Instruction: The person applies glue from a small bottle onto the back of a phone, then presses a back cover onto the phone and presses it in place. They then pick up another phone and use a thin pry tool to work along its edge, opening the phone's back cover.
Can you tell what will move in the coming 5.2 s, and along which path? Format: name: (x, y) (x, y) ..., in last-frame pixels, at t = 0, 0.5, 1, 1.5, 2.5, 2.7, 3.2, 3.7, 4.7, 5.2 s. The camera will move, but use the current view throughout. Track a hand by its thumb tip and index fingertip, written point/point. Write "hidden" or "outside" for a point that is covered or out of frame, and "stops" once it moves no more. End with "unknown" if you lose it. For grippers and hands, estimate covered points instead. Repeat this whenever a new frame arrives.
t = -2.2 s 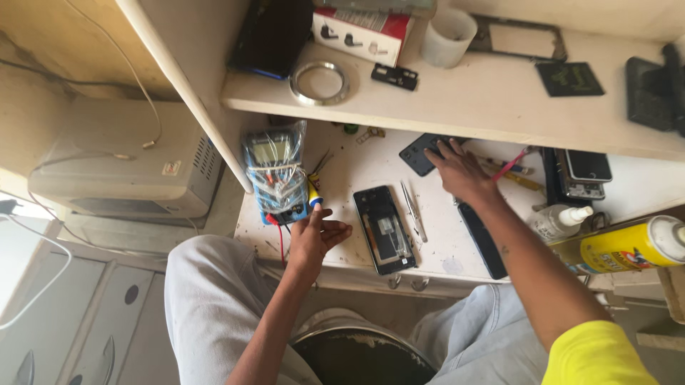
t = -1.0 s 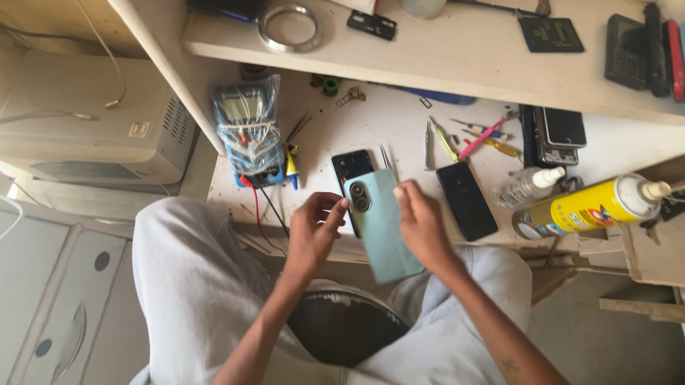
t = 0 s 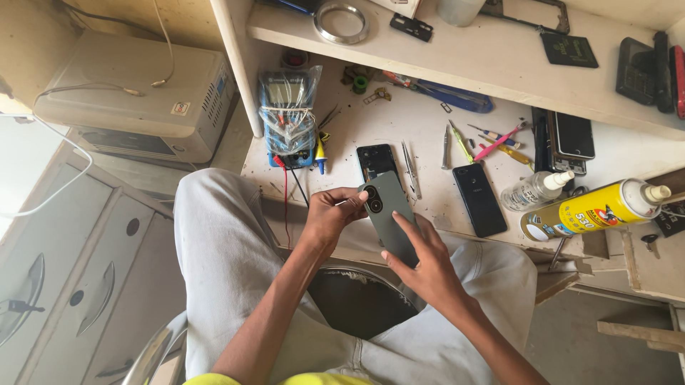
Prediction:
teal phone back cover: (393, 221) (390, 225) (390, 221) (390, 184) (383, 179) (382, 180) (381, 180) (378, 180) (376, 192) (377, 187)
left hand: (363, 194)/(365, 201) (358, 193)/(358, 200) (351, 193)/(347, 201) (351, 188)/(346, 197) (357, 152)/(356, 156) (363, 156)/(354, 155) (355, 157)/(354, 151) (353, 157)/(350, 147) (358, 160)/(357, 147) (365, 155)/(360, 143)
right hand: (386, 254)/(395, 211) (383, 255)/(394, 215) (383, 248)/(395, 215) (379, 205)/(392, 183) (370, 202)/(381, 180) (369, 202)/(379, 180) (367, 204)/(378, 179) (364, 207)/(378, 180) (349, 194)/(377, 149) (383, 191)/(378, 167)

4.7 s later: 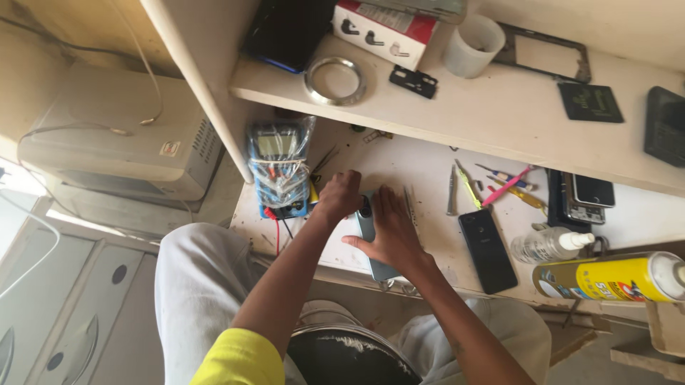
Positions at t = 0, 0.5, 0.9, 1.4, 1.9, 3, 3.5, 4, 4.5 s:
left hand: (358, 198)/(357, 184) (365, 196)/(360, 182) (373, 201)/(366, 180) (365, 196)/(364, 175) (363, 194)/(357, 176) (371, 213)/(354, 198) (382, 261)/(369, 278) (384, 260)/(367, 281) (384, 264)/(384, 273)
right hand: (346, 241)/(377, 192) (384, 237)/(378, 211) (385, 242)/(381, 214) (389, 315)/(403, 268) (389, 303)/(400, 264) (406, 288)/(383, 264) (421, 283)/(409, 259) (418, 287)/(407, 251) (417, 269)/(422, 256)

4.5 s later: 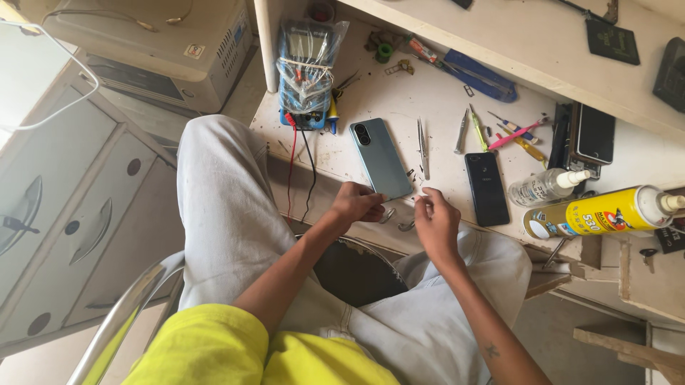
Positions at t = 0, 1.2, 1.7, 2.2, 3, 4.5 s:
teal phone back cover: (381, 159) (394, 181) (376, 198) (384, 211) (385, 219) (373, 200)
smartphone with removable teal back: (381, 159) (394, 181) (376, 198) (384, 211) (385, 219) (373, 200)
left hand: (386, 192)/(384, 202) (394, 221)/(390, 223) (373, 186)/(372, 182) (387, 177)/(388, 175) (391, 190)/(392, 189) (351, 153)/(355, 157)
right hand: (417, 199)/(422, 190) (411, 205)/(409, 202) (397, 208)/(393, 207) (398, 209)/(403, 211) (389, 204)/(402, 209) (401, 219)/(392, 212)

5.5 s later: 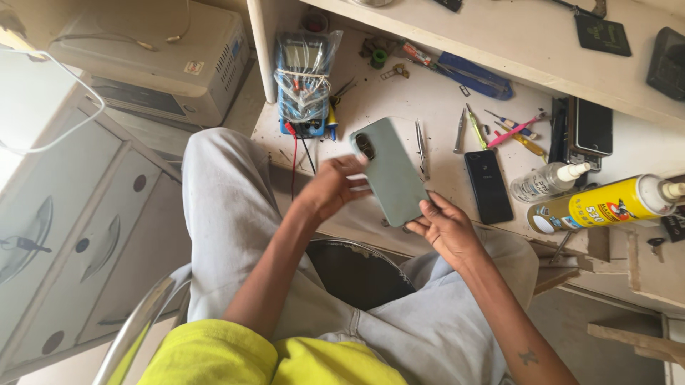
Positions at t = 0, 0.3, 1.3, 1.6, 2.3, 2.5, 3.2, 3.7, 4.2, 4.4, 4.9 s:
teal phone back cover: (391, 172) (395, 160) (388, 161) (389, 167) (388, 166) (388, 166) (389, 166) (419, 187) (408, 202) (401, 204) (403, 210)
smartphone with removable teal back: (391, 172) (396, 160) (388, 161) (389, 167) (388, 166) (388, 166) (389, 166) (419, 187) (408, 202) (401, 204) (403, 210)
left hand: (366, 161)/(370, 165) (392, 206)/(382, 156) (392, 199)/(378, 171) (392, 205)/(378, 175) (397, 202)/(381, 176) (396, 202)/(379, 177) (398, 200)/(382, 179) (407, 225)/(397, 184) (385, 177)/(380, 182) (386, 175)/(383, 181) (388, 177)/(382, 188)
right hand: (425, 204)/(414, 193) (421, 198)/(413, 190) (406, 205)/(415, 177) (405, 206)/(415, 182) (404, 204)/(416, 177) (406, 200)/(416, 177) (418, 192)/(419, 177) (437, 190)/(430, 183) (435, 196)/(422, 202) (426, 195)/(414, 200) (426, 196)/(418, 206)

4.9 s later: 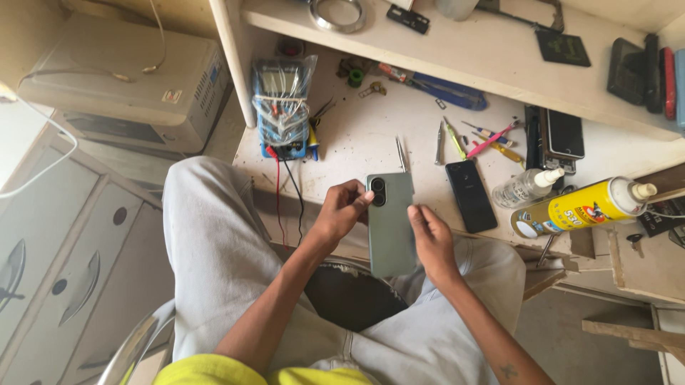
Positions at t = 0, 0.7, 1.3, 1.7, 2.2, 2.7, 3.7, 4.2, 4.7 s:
smartphone with removable teal back: (391, 225) (444, 153) (626, 64) (607, 59) stops
black smartphone: (471, 196) (471, 196) (471, 196) (471, 196) (467, 190) (446, 181) (414, 183) (368, 197) (349, 195)
left hand: (373, 193)/(369, 204) (345, 162)/(357, 172) (353, 175)/(367, 186) (354, 183)/(363, 192) (362, 190)/(367, 196) (379, 205)/(384, 209) (365, 194)/(372, 196) (351, 179)/(357, 187) (329, 165)/(344, 172)
right hand: (412, 209)/(405, 220) (470, 195)/(461, 192) (644, 76)/(627, 74) (594, 129)/(593, 136) (449, 204)/(464, 184) (432, 197)/(455, 173) (418, 187)/(414, 180) (389, 204)/(359, 198) (360, 224)/(357, 212)

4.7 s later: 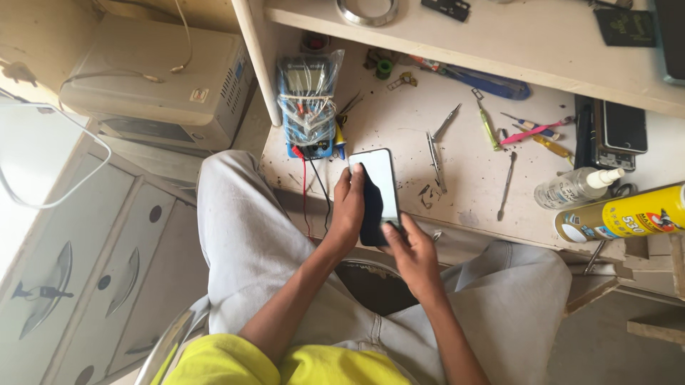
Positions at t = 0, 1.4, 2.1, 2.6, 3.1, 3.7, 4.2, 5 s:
black smartphone: (376, 198) (371, 209) (372, 211) (374, 211) (366, 206) (378, 211) (378, 199) (375, 194)
left hand: (355, 166)/(370, 172) (368, 171)/(375, 200) (367, 178)/(378, 196) (367, 178)/(378, 192) (360, 165)/(371, 198) (379, 170)/(384, 195) (380, 172)/(383, 177) (375, 171)/(378, 172)
right hand: (387, 228)/(384, 214) (414, 214)/(404, 214) (428, 197)/(426, 188) (435, 198)/(434, 190) (424, 197)/(433, 193) (424, 194)/(426, 191) (408, 200)/(413, 189) (403, 209)/(400, 191)

